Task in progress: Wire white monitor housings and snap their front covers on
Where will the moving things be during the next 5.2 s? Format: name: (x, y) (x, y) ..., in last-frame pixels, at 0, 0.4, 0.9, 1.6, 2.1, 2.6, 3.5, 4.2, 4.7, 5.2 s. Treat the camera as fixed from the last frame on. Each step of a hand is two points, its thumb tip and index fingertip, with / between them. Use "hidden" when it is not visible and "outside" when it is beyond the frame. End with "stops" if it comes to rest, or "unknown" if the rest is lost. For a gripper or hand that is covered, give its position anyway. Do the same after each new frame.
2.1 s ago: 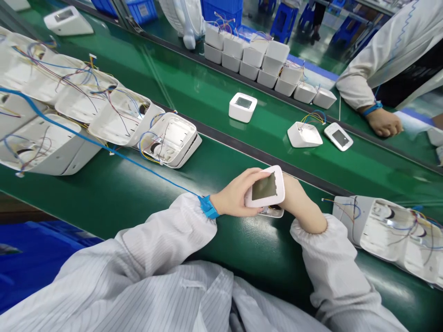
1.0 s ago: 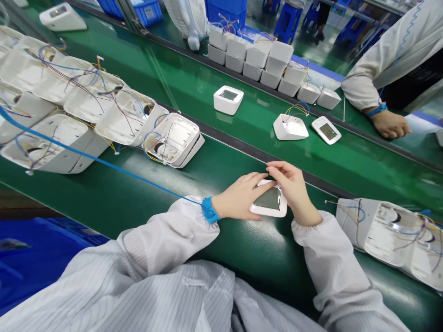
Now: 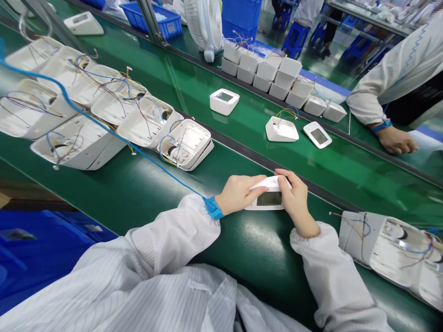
white front cover with display: (267, 198) (268, 201) (266, 189) (264, 184) (270, 176) (311, 137) (283, 126) stops
white monitor housing with wires: (269, 184) (270, 187) (268, 173) (263, 175) (273, 161) (308, 147) (284, 136) stops
white front cover with display: (317, 135) (317, 135) (317, 135) (317, 135) (317, 135) (317, 135) (261, 109) (319, 161) (309, 181) (274, 195)
white monitor housing with wires: (282, 130) (282, 130) (282, 130) (282, 130) (282, 130) (282, 130) (232, 84) (280, 155) (277, 232) (277, 232)
left hand: (266, 189)/(268, 179) (269, 193)/(271, 182) (260, 176)/(261, 171) (265, 186)/(255, 161) (265, 166)/(263, 151) (260, 132)/(257, 115) (244, 114)/(244, 111) (269, 152)/(285, 145) (276, 193)/(282, 188) (247, 170)/(272, 173)
right hand: (279, 177)/(275, 172) (280, 179)/(275, 180) (281, 177)/(277, 167) (268, 185)/(269, 172) (277, 176)/(279, 165) (303, 159)/(307, 152) (256, 128)/(258, 122) (319, 180)/(327, 174) (299, 181)/(303, 169) (275, 223)/(282, 241)

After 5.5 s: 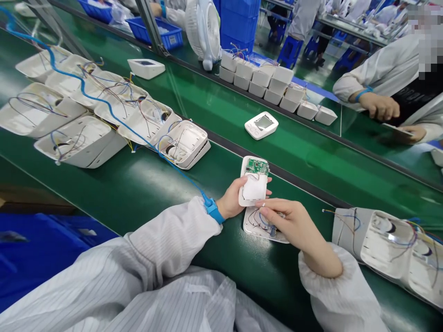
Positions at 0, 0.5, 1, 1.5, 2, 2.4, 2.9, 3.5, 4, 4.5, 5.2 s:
white front cover with display: (253, 181) (267, 185) (271, 192) (268, 193) (263, 195) (264, 195) (268, 187) (248, 187) (257, 181) (269, 183) (275, 184)
left hand: (249, 175)/(268, 178) (259, 195)/(274, 186) (265, 211)/(273, 186) (265, 210)/(274, 189) (264, 210)/(268, 203) (264, 211)/(268, 204) (249, 176)/(264, 177) (269, 208)/(266, 170) (259, 210)/(266, 175) stops
right hand: (261, 210)/(255, 212) (269, 197)/(267, 206) (268, 200)/(268, 205) (270, 197)/(269, 203) (270, 196)/(275, 175) (270, 196)/(274, 179) (279, 194)/(281, 192) (271, 196)/(281, 175) (266, 205)/(263, 205) (263, 198)/(265, 200) (264, 194)/(261, 196)

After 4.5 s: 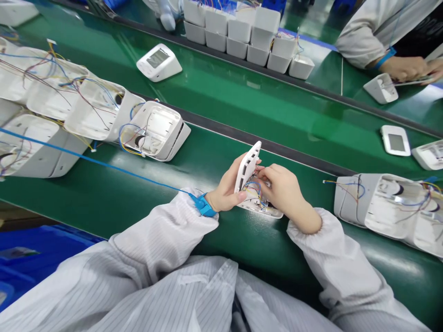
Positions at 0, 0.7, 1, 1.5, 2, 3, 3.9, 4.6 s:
white front cover with display: (248, 167) (249, 167) (251, 167) (258, 170) (255, 168) (264, 184) (268, 196) (259, 183)
white monitor housing with wires: (260, 201) (260, 201) (260, 201) (260, 201) (260, 201) (260, 201) (267, 210) (260, 165)
left hand: (246, 197)/(255, 156) (249, 195)/(255, 156) (251, 195)/(259, 159) (257, 198)/(266, 161) (254, 194)/(261, 161) (260, 208)/(273, 169) (260, 221)/(276, 179) (254, 171)/(256, 162)
right hand: (256, 179)/(259, 181) (256, 175)/(254, 178) (258, 176)/(255, 179) (257, 175)/(258, 179) (258, 196)/(255, 188) (266, 185)/(262, 181) (264, 167)/(261, 163) (268, 167)/(269, 149)

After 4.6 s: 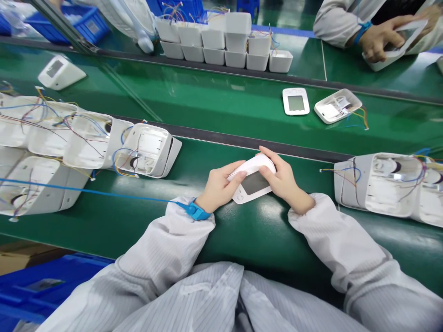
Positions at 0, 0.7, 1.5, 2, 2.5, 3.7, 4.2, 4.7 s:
white front cover with display: (253, 184) hidden (264, 179) (258, 152) hidden (328, 111) (344, 88) (344, 88)
white monitor housing with wires: (252, 166) (259, 174) (254, 160) (253, 135) (249, 171) (326, 125) (341, 104) (341, 104)
white monitor housing with wires: (338, 106) (338, 106) (338, 106) (338, 106) (338, 106) (338, 106) (338, 106) (269, 114)
left hand: (246, 172)/(248, 163) (251, 184)/(254, 170) (244, 172)/(246, 162) (235, 165)/(230, 146) (253, 190)/(241, 159) (247, 175)/(251, 165) (252, 126)/(255, 115) (250, 139)/(247, 143)
right hand: (259, 167)/(259, 148) (262, 165)/(261, 165) (264, 161)/(258, 155) (262, 166)/(262, 155) (250, 182)/(247, 166) (310, 133)/(309, 132) (287, 142)/(283, 138) (297, 136)/(295, 129)

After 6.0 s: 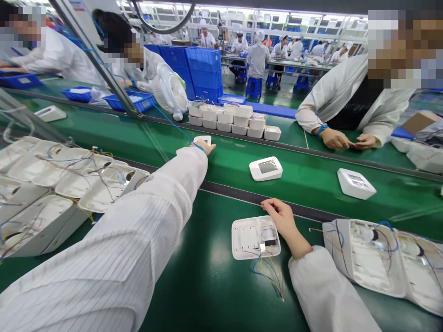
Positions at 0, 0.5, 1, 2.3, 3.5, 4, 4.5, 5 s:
white front cover with display: (203, 141) (204, 136) (228, 219) (199, 230) (198, 233) (203, 236) (207, 237) (210, 235)
left hand: (216, 144)/(207, 143) (214, 144)/(201, 138) (229, 223)/(248, 206) (232, 237)/(241, 215) (234, 239)/(242, 233) stops
right hand: (265, 203)/(261, 205) (265, 202)/(262, 205) (267, 207)/(264, 207) (245, 225)/(244, 230) (242, 223)/(245, 231) (242, 227)/(243, 204) stops

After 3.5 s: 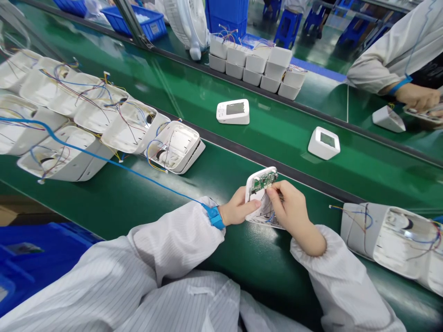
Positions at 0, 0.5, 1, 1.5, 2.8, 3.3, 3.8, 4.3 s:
white front cover with display: (260, 190) (262, 194) (263, 195) (263, 193) (263, 186) (259, 184) (258, 181) (262, 184)
left hand: (263, 202)/(267, 197) (262, 205)/(268, 199) (262, 205)/(270, 198) (261, 203)/(270, 196) (267, 216)/(266, 169) (263, 214)/(266, 172) (263, 210)/(267, 173) (264, 209)/(272, 177)
right hand: (269, 189)/(270, 196) (269, 192)/(275, 169) (269, 192)/(274, 173) (269, 192)/(275, 172) (276, 191)/(275, 193) (263, 192)/(266, 193) stops

